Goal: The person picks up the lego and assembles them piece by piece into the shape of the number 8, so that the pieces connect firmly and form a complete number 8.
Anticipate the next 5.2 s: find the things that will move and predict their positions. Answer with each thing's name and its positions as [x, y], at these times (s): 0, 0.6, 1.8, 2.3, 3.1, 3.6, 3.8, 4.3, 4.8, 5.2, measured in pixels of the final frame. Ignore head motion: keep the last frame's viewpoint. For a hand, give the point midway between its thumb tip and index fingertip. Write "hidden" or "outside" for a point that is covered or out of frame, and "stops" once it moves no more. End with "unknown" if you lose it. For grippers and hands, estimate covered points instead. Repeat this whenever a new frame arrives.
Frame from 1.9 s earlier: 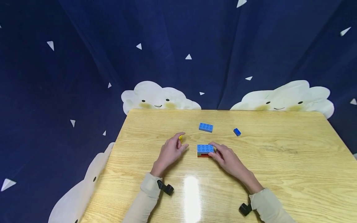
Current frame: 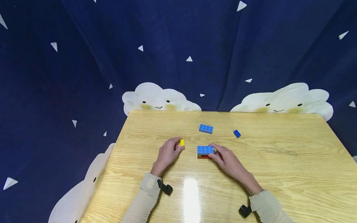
small yellow lego brick: [182, 142] [186, 142] [197, 146] stops
left hand: [185, 143] [189, 142] [200, 146] stops
right hand: [209, 151] [209, 150] [209, 150] [209, 150] [209, 150] [209, 150] [209, 150] [210, 151] [211, 151] [219, 148]

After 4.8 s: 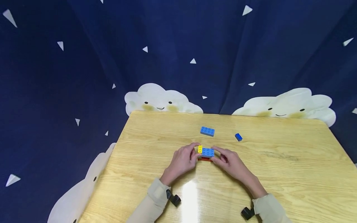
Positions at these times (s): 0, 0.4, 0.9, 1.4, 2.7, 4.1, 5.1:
small dark blue lego brick: [239, 137] [239, 137] [239, 137] [239, 137] [239, 139] [236, 141] [234, 143]
right hand: [212, 154] [221, 150] [227, 145] [233, 141] [239, 138] [238, 141] [234, 142]

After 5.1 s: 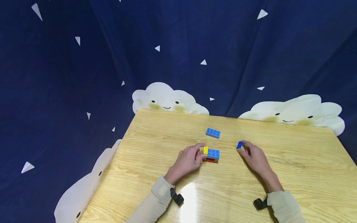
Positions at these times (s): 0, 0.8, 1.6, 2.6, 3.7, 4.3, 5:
small dark blue lego brick: [240, 146] [229, 149] [222, 150] [218, 151] stops
right hand: [240, 145] [230, 149] [222, 151] [219, 152] stops

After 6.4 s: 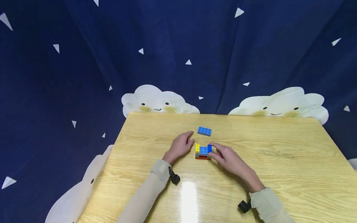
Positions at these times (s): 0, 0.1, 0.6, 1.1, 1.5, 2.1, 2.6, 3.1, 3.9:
left hand: [195, 136] [196, 135] [198, 133] [200, 131] [203, 129] [204, 130] [203, 133] [201, 134] [199, 133]

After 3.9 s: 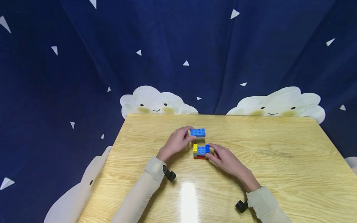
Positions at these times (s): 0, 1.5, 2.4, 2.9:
light blue 2x4 lego brick: [197, 133] [201, 144] stops
left hand: [197, 133] [200, 145] stops

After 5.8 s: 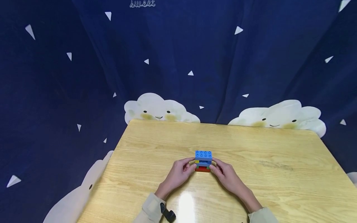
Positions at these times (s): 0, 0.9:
small yellow lego brick: [197, 162] [197, 153]
small dark blue lego brick: [209, 163] [208, 154]
light blue 2x4 lego brick: [204, 155] [203, 148]

